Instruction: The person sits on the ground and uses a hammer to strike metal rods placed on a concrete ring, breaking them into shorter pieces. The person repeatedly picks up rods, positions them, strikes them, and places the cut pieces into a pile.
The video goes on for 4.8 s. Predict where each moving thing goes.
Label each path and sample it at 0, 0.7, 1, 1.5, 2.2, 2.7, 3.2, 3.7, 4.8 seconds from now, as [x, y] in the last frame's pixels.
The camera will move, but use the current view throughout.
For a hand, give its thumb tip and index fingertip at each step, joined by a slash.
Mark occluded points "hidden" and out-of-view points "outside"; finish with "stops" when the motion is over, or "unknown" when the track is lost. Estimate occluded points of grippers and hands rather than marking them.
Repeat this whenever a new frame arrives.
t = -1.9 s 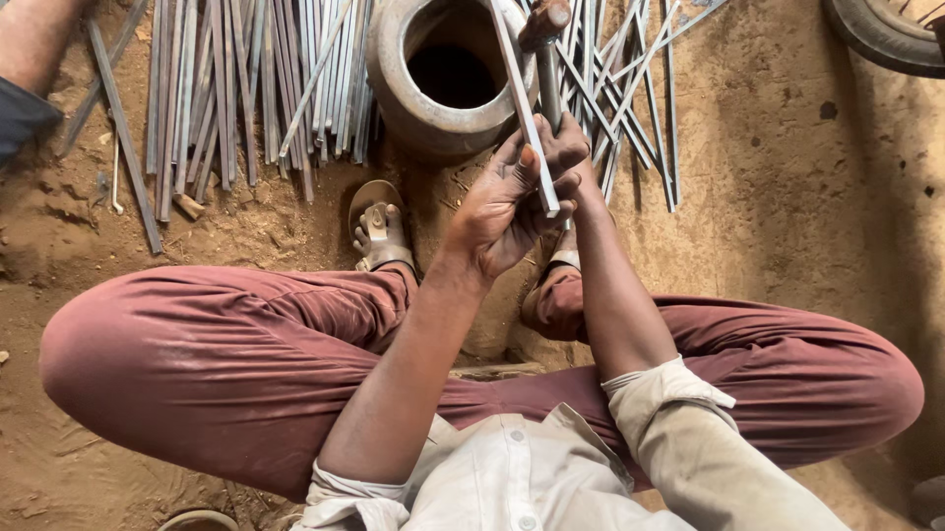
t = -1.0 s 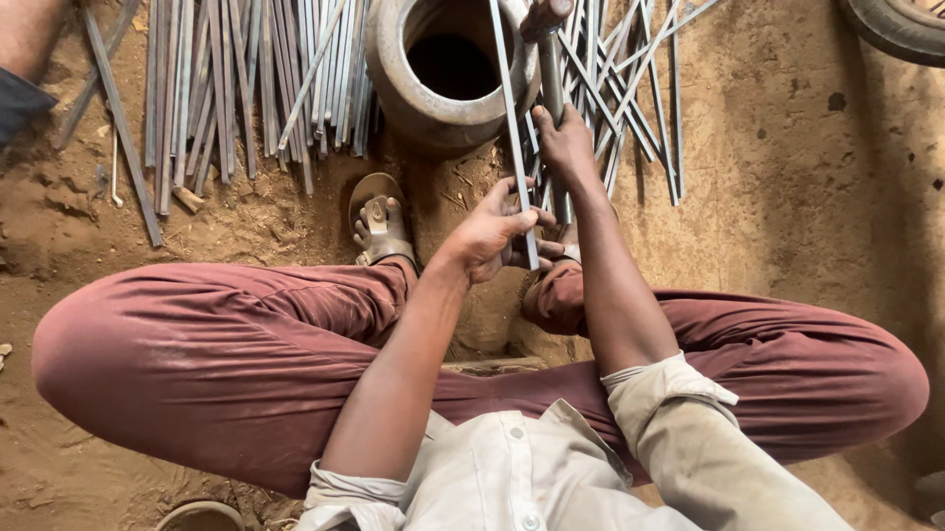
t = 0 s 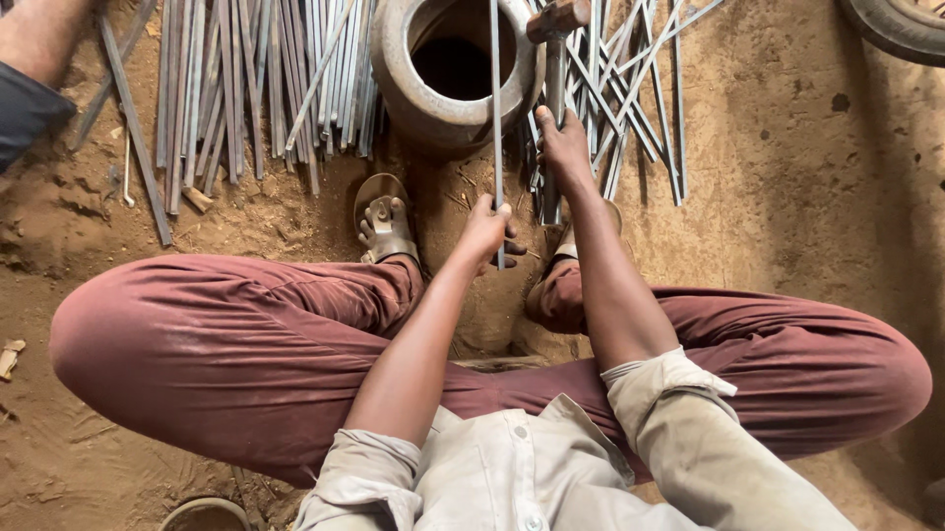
hammer with rusty head: [554, 81] [565, 40] [609, 23] [553, 50] [546, 69] [547, 72] stops
square metal rod: [496, 111] [491, 100] [497, 104] [493, 101] [526, 90] [531, 95] [532, 96] [536, 101] [539, 102]
left hand: [509, 203]/[506, 208] [490, 190]/[502, 214] [490, 194]/[503, 212] [495, 182]/[511, 199] [529, 146]/[550, 138] [516, 132]/[549, 118] [512, 132]/[548, 118] [517, 132]/[541, 132] [523, 130]/[540, 132]
right hand: [540, 105]/[562, 107] [561, 72]/[553, 96] [605, 35]/[585, 36] [554, 74]/[543, 95] [542, 102]/[542, 116] stops

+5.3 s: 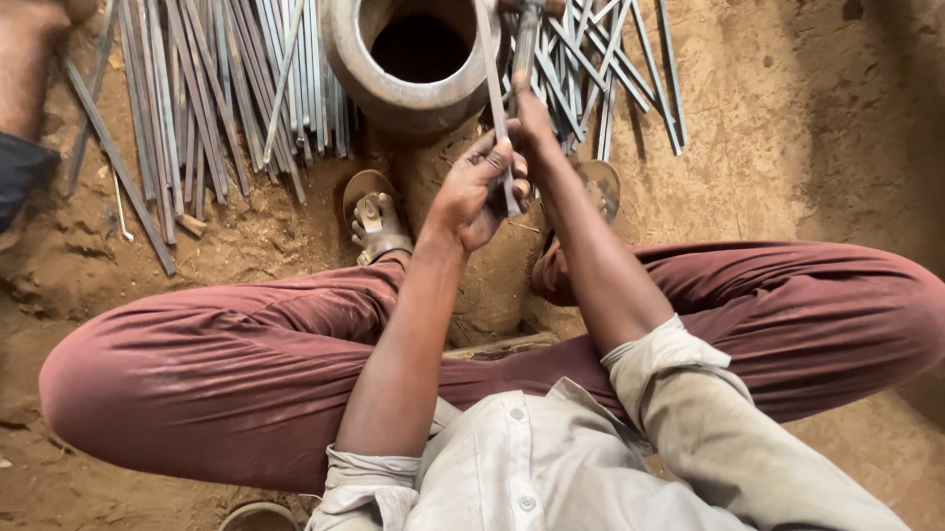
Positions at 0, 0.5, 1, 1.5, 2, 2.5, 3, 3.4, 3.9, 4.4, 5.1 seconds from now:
hammer with rusty head: [524, 52] [489, 72] [489, 76] [491, 75] [485, 79] [484, 88] [488, 88] [477, 84] [485, 82] [480, 69] [471, 55]
square metal rod: [492, 77] outside hidden hidden hidden hidden hidden hidden hidden hidden hidden
square metal rod: [285, 71] [285, 71] [285, 71] [285, 71] [311, 29] [317, 79] [203, 21] [428, 17] [424, 39] [473, 65] [482, 58]
left hand: [503, 140]/[520, 124] [657, 34]/[599, 33] outside [251, 122]/[244, 116] [295, 131]/[298, 137] [257, 195]/[263, 209] outside [422, 223]/[435, 235] [439, 213]/[456, 231] [498, 141]/[536, 136] [492, 117]/[535, 114]
right hand: [521, 74]/[507, 104] [470, 107]/[479, 113] [472, 112]/[482, 118] [471, 116]/[483, 123] [466, 119]/[477, 125] [467, 123]/[473, 128] [465, 120]/[473, 129] [453, 116]/[462, 127] [460, 115]/[466, 124] [457, 118]/[463, 115] [472, 156]/[481, 142]

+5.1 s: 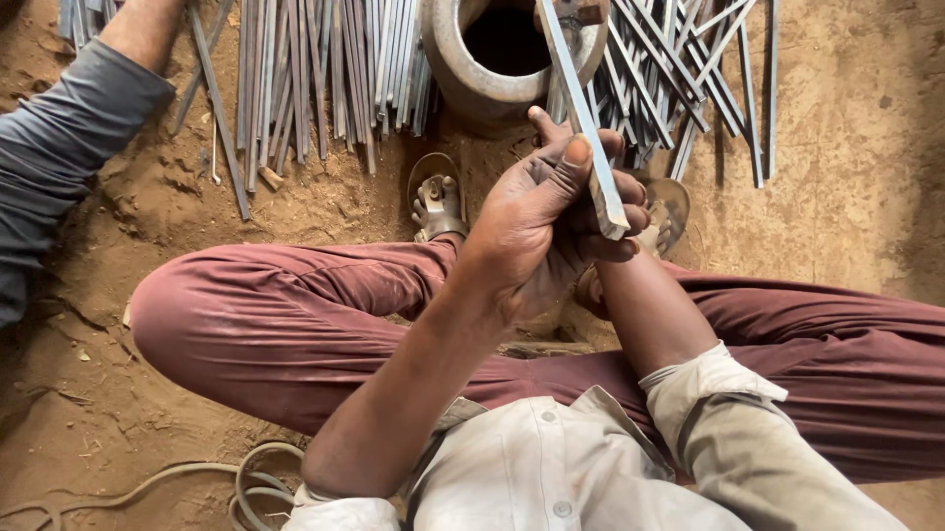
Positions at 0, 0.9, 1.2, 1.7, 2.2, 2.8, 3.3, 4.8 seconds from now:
hammer with rusty head: [563, 71] [596, 11] outside outside [586, 35] [586, 52] [589, 63] [592, 107]
square metal rod: [571, 81] [502, 80] [505, 70] [498, 95] [490, 101] [449, 31] outside hidden
left hand: [568, 143]/[611, 146] [511, 198]/[512, 198] [510, 200]/[506, 199] [509, 237]/[500, 235] [506, 238]/[497, 235] [456, 153]/[465, 173] [402, 107]/[392, 87] [481, 16]/[461, 23]
right hand: [542, 168]/[554, 156] [590, 50]/[585, 41] [594, 24]/[596, 15] [599, 22]/outside [588, 98]/[590, 86] [582, 115]/[583, 93] [585, 122]/[588, 103] [590, 151]/[595, 128]

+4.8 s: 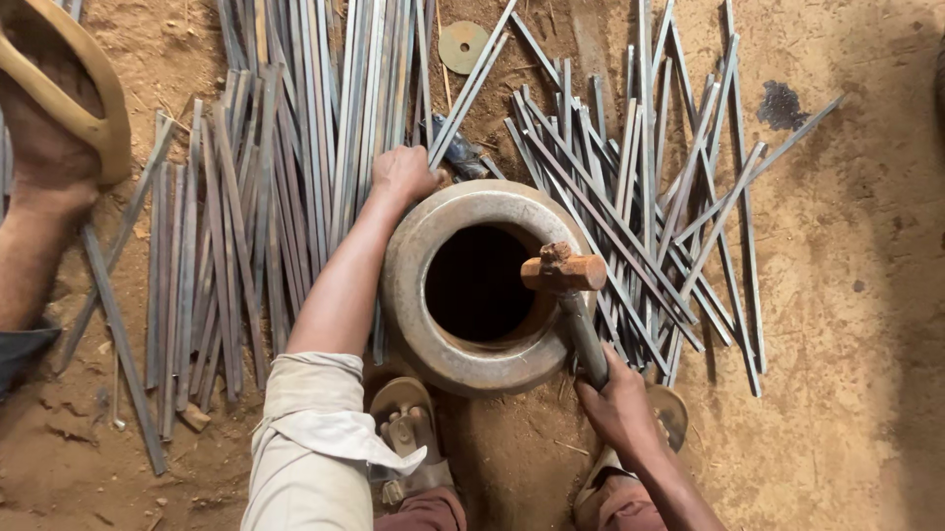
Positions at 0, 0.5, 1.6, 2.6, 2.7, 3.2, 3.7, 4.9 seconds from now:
hammer with rusty head: [579, 324] [578, 324] [572, 314] [592, 312] [594, 310] [591, 310] [574, 305] [587, 303]
square metal rod: [472, 81] [474, 80] [301, 223] [306, 256] [317, 253] [353, 239] [367, 352] [367, 352]
square metal rod: [471, 97] [468, 99] [349, 207] [332, 253] [340, 250] [352, 207] [318, 449] [517, 459]
left hand: [441, 176]/[418, 178] [426, 173]/[416, 174] [306, 277]/[304, 274] [333, 315]/[330, 306] [347, 316]/[341, 305] [345, 289]/[329, 279] [255, 360]/[243, 335] [487, 426]/[499, 442]
right hand: [582, 383]/[584, 349] [583, 383]/[585, 349] [571, 374]/[577, 344] [585, 367]/[586, 337] [587, 366]/[591, 331] [588, 370]/[599, 319] [571, 362]/[578, 334] [576, 359]/[576, 329]

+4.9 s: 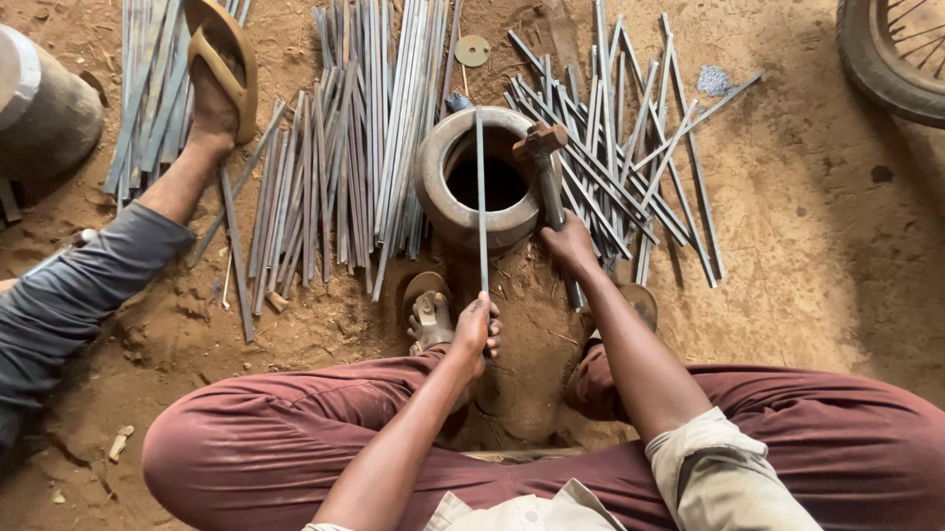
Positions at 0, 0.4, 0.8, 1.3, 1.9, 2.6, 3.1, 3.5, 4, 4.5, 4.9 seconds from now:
hammer with rusty head: [549, 189] [549, 182] [548, 180] [547, 179] [553, 123] [518, 111] [555, 135] [553, 137] [553, 142] [554, 150] [554, 154]
square metal rod: [483, 229] [486, 221] [487, 218] [485, 209] [488, 202] [487, 200] [491, 210] [496, 196] [498, 202] [499, 210] [501, 214]
left hand: [483, 293]/[493, 312] [491, 294]/[501, 304] [498, 291]/[500, 303] [494, 290]/[498, 303] [501, 285]/[504, 302] [496, 288]/[505, 306] [495, 272]/[526, 278] [506, 270]/[534, 255] [507, 274]/[526, 255] stops
right hand: [545, 233]/[547, 216] [543, 225]/[543, 215] [542, 224]/[543, 215] [542, 223]/[544, 212] [542, 139]/[544, 140] [527, 147]/[533, 159] [552, 162]/[555, 173] [548, 170]/[558, 174] stops

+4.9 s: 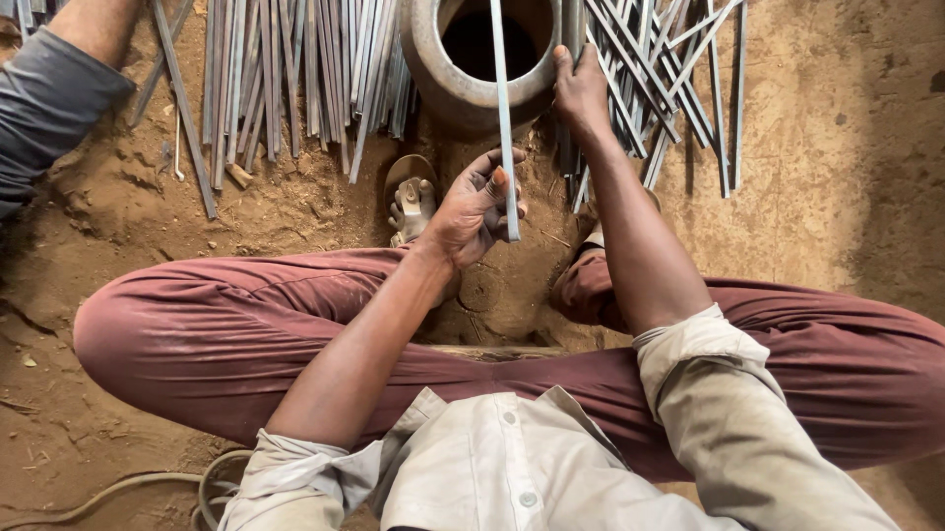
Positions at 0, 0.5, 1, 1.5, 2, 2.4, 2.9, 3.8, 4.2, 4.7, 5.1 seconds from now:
hammer with rusty head: [571, 24] [573, 17] [574, 7] [572, 13] [572, 30] [573, 20] outside [578, 24] [575, 20] [579, 15] [593, 24]
left hand: [499, 172]/[520, 153] [502, 171]/[518, 156] [513, 178]/[522, 162] [533, 194]/[529, 183] [521, 183]/[530, 176] [509, 212]/[511, 205] [504, 196]/[502, 213] [502, 171]/[496, 177] [563, 212]/[542, 167] [620, 148]/[612, 124] [540, 84]/[535, 73]
right hand: [562, 50]/[569, 57] [561, 46]/[574, 48] [561, 39]/[572, 46] [561, 40]/[573, 49] [561, 42]/[573, 47] [563, 42]/[569, 51] outside [567, 54]/[573, 68] [562, 64]/[583, 65] [562, 60]/[580, 67] [576, 67]/[593, 72]

